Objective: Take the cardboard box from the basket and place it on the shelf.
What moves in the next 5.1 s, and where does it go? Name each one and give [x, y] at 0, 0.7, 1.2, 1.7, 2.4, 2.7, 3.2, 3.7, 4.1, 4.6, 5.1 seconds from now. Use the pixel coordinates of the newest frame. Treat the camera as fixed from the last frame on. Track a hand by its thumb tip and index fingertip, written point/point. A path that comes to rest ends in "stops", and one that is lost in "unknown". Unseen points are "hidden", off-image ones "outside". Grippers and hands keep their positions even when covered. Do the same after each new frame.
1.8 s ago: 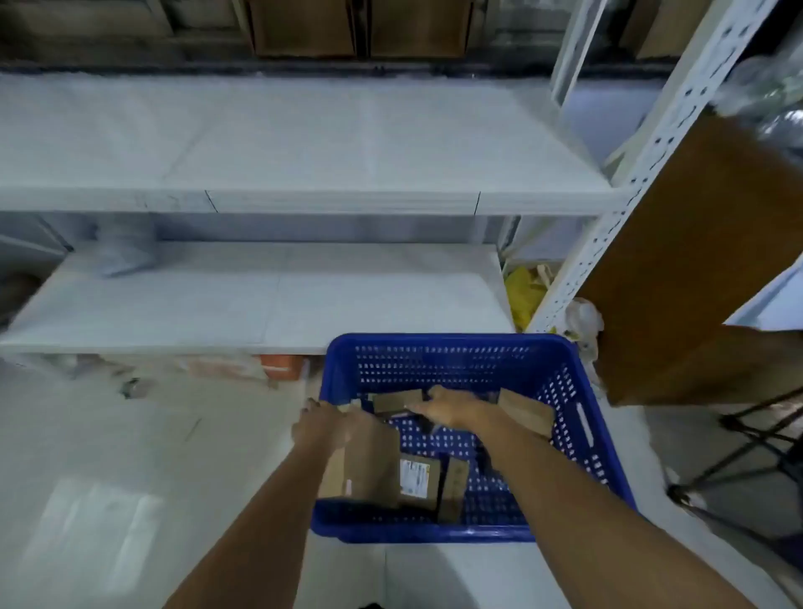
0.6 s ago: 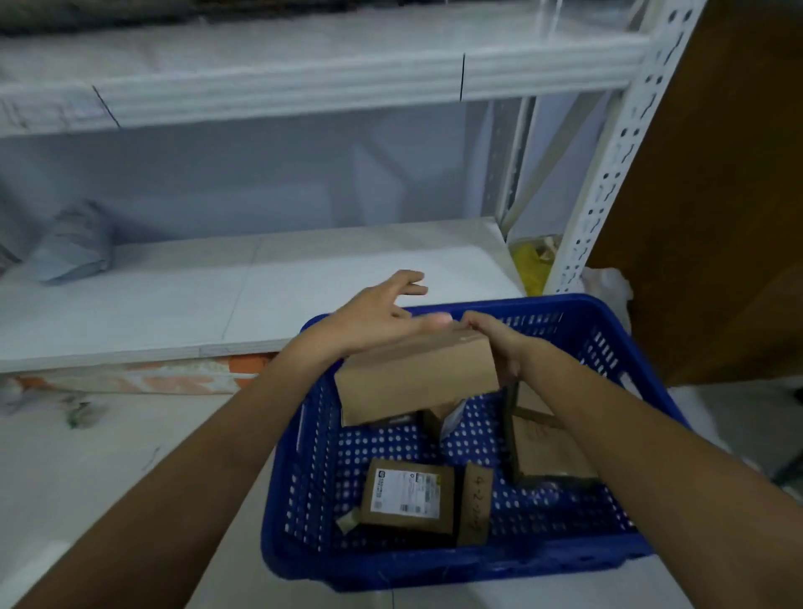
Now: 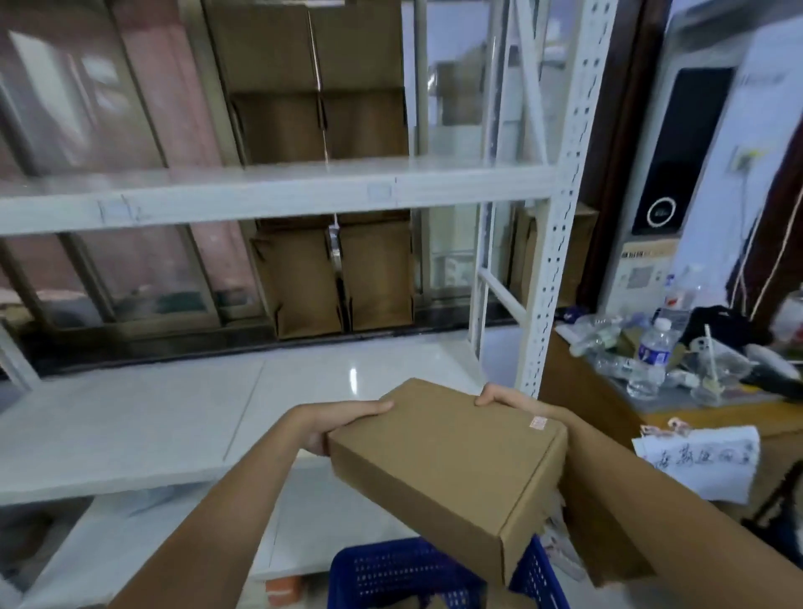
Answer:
large flat cardboard box marked 1-3-1002: [449, 471] [479, 89] [459, 54] [295, 24] outside outside outside outside outside outside outside
left hand: [399, 412]/[391, 437] [358, 89]/[363, 135] [346, 18]/[341, 93] [201, 23]/[221, 62] unknown

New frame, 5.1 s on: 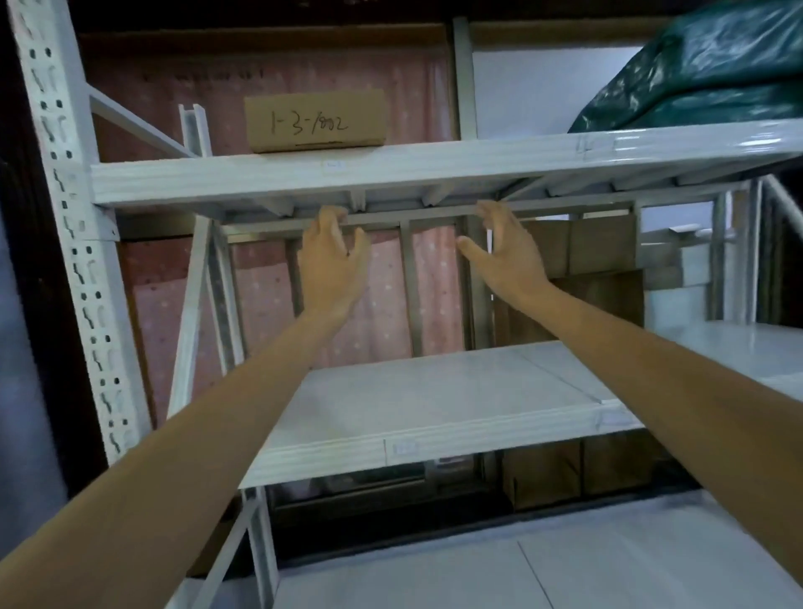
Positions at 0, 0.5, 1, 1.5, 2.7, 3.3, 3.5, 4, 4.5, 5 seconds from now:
left hand: [365, 234]/[355, 223] [776, 410]/[743, 396] outside outside outside outside outside outside outside outside
right hand: [469, 243]/[487, 211] outside outside outside outside outside outside outside outside outside

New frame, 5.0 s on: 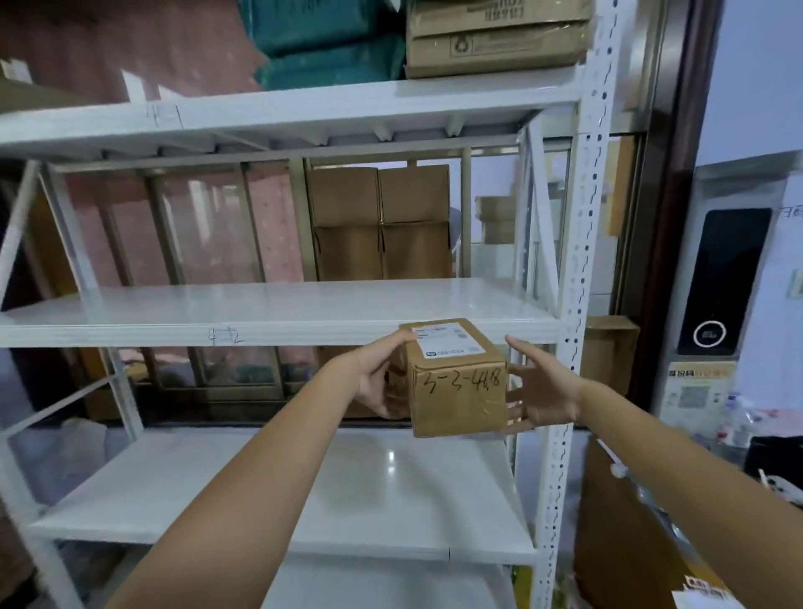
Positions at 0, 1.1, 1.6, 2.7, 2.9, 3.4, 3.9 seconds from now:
cardboard box with yellow sticker marked 3-3-4418: [454, 377] [224, 277] [212, 295] [229, 295] stops
left hand: [427, 340]/[430, 368] [205, 249]/[222, 267] [192, 274]/[209, 290] [188, 311]/[183, 317] [238, 356]/[239, 361] [393, 470]/[392, 477] outside
right hand: [496, 345]/[478, 374] [229, 255]/[238, 272] [213, 281]/[220, 293] [281, 318]/[286, 325] [331, 350]/[333, 359] [463, 482]/[468, 487] outside

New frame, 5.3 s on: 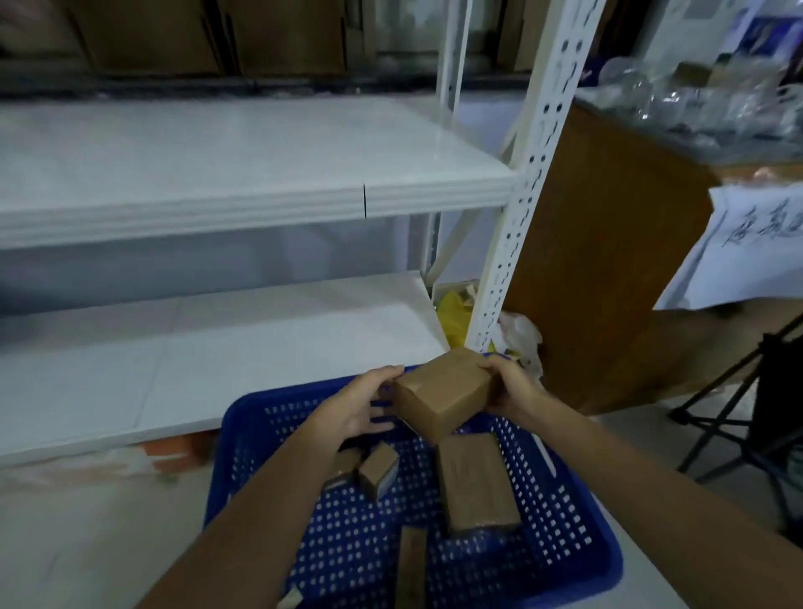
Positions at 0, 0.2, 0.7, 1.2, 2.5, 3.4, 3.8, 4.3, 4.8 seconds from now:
small cardboard box marked 2-3-8160: [442, 393] [455, 266] hidden hidden hidden hidden hidden hidden hidden
left hand: [408, 369]/[405, 385] [432, 247]/[431, 272] unknown
right hand: [474, 360]/[473, 360] [490, 247]/[485, 258] unknown

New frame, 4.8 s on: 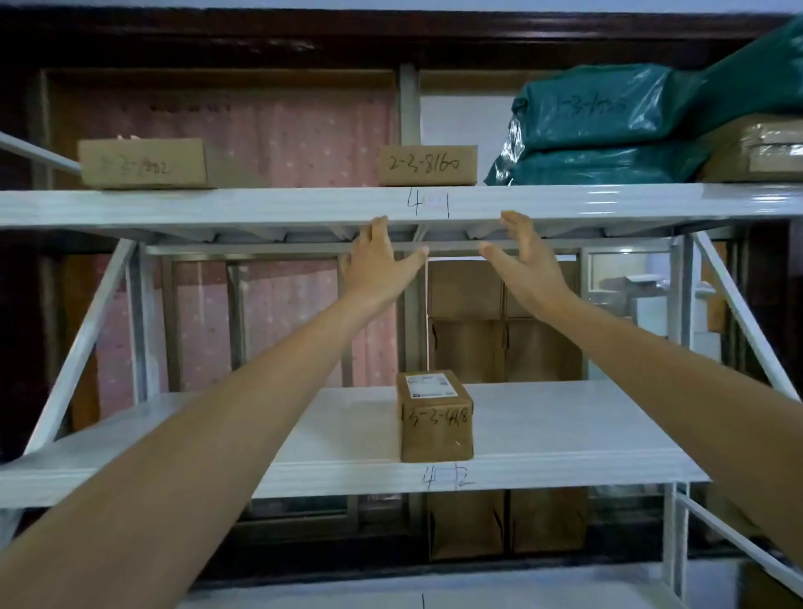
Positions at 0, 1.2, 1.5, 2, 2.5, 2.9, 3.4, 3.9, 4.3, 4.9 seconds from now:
left hand: [425, 248]/[384, 219] outside outside outside outside outside outside outside/[801, 587] outside/[779, 502] outside/[745, 516]
right hand: [482, 244]/[503, 213] outside outside outside outside outside outside outside outside outside

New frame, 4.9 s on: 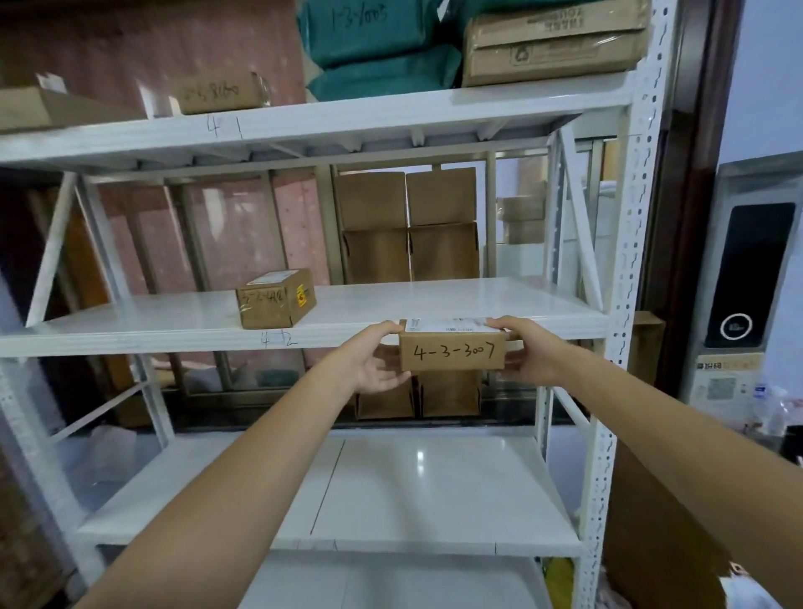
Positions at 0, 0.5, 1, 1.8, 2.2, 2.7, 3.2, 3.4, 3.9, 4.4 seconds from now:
small labelled cardboard box marked 4-3-3007: [453, 345] [329, 370] [229, 411] [290, 466] [308, 503] [311, 511] stops
left hand: [407, 331]/[399, 346] [284, 363]/[282, 371] [182, 406]/[191, 412] [264, 467]/[267, 470] [281, 504]/[286, 505] [282, 518]/[287, 514] [268, 487]/[268, 488] [280, 469]/[281, 467] [305, 517]/[307, 516] [418, 565]/[420, 562]
right hand: [478, 324]/[482, 337] [362, 346]/[369, 353] [262, 395]/[264, 401] [313, 465]/[314, 465] [332, 503]/[333, 504] [336, 517]/[340, 514] [348, 491]/[354, 486] [356, 483]/[364, 477] [396, 546]/[406, 535] outside/[531, 601]

